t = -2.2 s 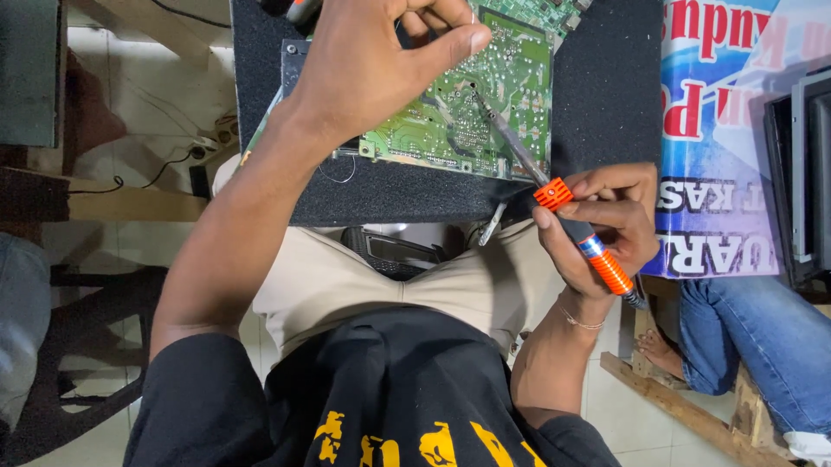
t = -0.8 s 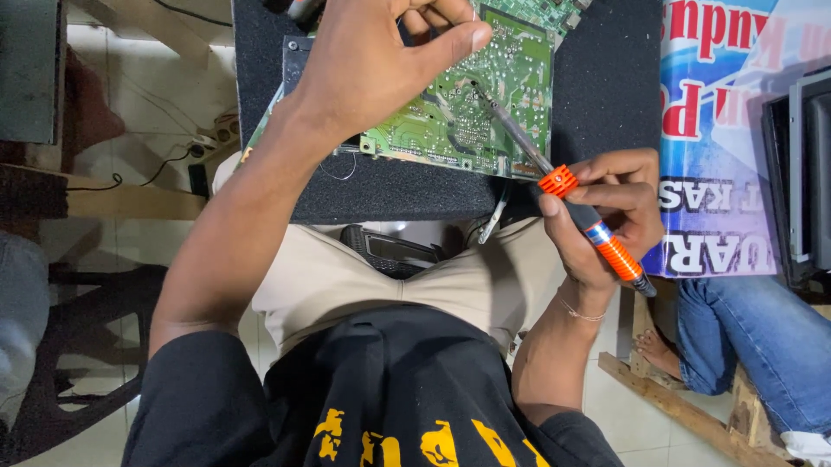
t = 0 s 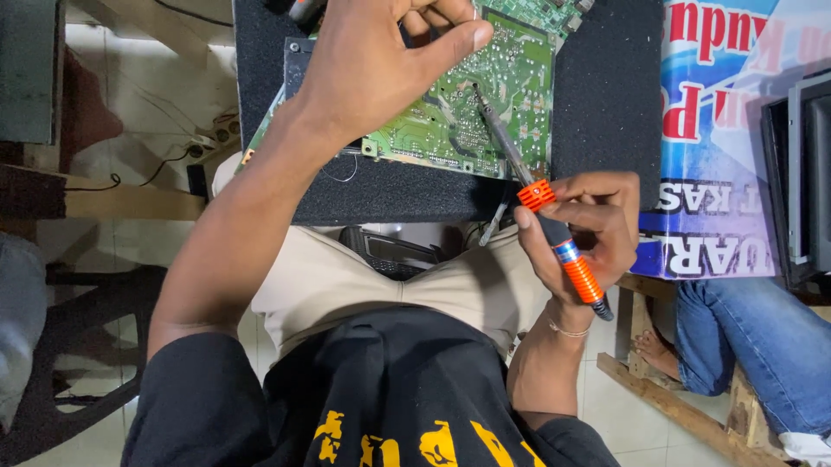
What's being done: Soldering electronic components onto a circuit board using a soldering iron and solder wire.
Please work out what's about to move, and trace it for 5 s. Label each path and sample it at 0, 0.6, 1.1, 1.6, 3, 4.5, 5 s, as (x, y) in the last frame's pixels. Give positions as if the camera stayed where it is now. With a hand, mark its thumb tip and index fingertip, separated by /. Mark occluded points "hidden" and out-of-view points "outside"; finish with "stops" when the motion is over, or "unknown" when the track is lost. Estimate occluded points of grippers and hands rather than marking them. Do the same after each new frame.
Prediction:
right hand: (523, 203)/(556, 209) (507, 209)/(525, 221) (513, 209)/(534, 223) (515, 209)/(538, 222) (526, 213)/(553, 225) (523, 202)/(553, 212) (543, 202)/(570, 208)

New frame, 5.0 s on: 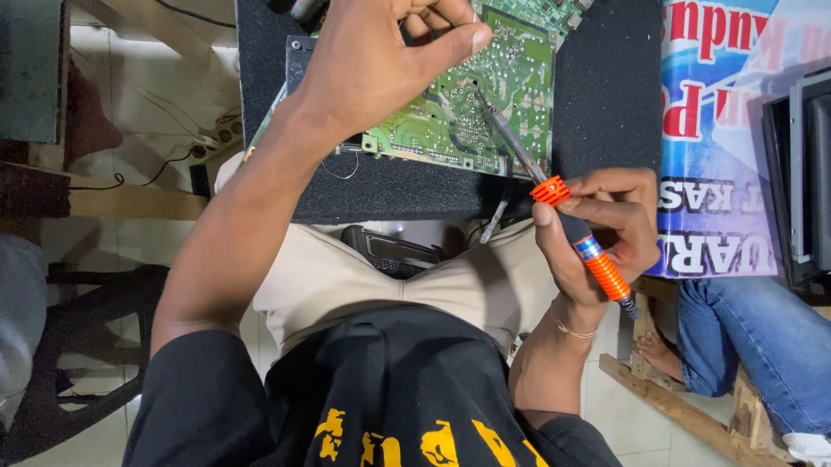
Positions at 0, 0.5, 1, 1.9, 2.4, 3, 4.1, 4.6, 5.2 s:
orange and black soldering iron: (551, 192) (554, 188) (569, 179) (575, 183) (569, 188) (564, 187) (568, 190) (561, 187) (559, 187)
right hand: (543, 199)/(570, 204) (547, 194)/(573, 201) (569, 183)/(592, 188) (571, 189)/(595, 195) (565, 194)/(591, 199) (559, 192)/(584, 199) (568, 194)/(590, 201) (558, 192)/(582, 198) (554, 192)/(578, 199)

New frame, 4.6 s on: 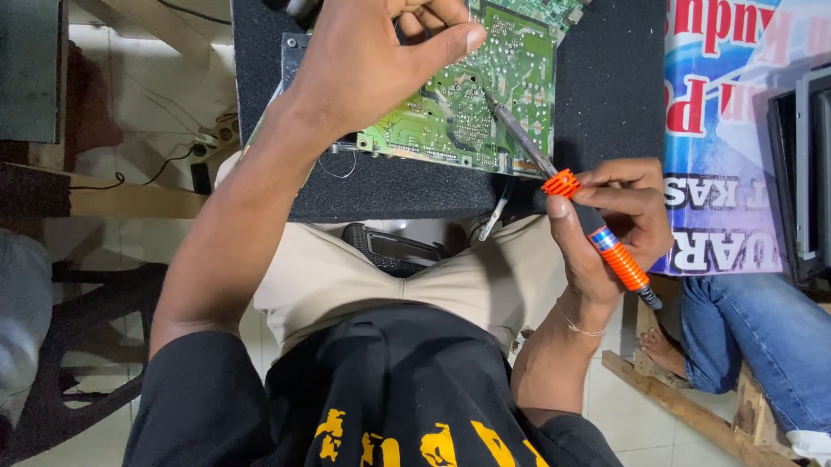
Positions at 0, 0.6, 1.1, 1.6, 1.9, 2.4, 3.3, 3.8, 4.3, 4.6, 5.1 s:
right hand: (558, 189)/(582, 195) (553, 190)/(578, 197) (564, 186)/(587, 195) (564, 183)/(589, 193) (574, 186)/(606, 199) (563, 189)/(589, 199) (562, 193)/(590, 201) (563, 191)/(591, 198) (552, 189)/(577, 196) stops

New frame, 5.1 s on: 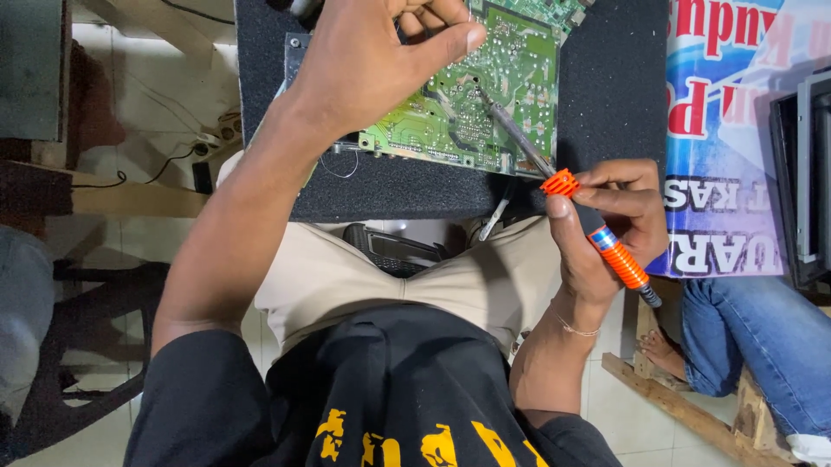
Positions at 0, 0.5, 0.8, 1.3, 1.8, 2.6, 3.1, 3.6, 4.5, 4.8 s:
right hand: (557, 188)/(581, 195) (564, 189)/(590, 196) (555, 190)/(580, 197) (565, 191)/(592, 200) (559, 189)/(583, 196) (566, 192)/(589, 201) (559, 184)/(583, 193) (563, 188)/(587, 200) (561, 189)/(585, 198) (574, 187)/(604, 198)

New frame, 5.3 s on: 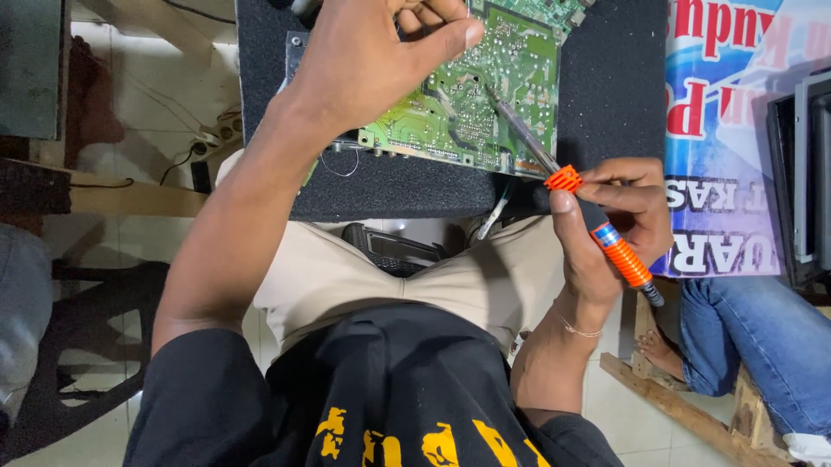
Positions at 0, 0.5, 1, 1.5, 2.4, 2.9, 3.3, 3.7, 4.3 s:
orange and black soldering iron: (564, 180) (571, 188) (578, 189) (572, 176) (571, 187) (561, 185) (558, 185) (559, 182) (566, 187)

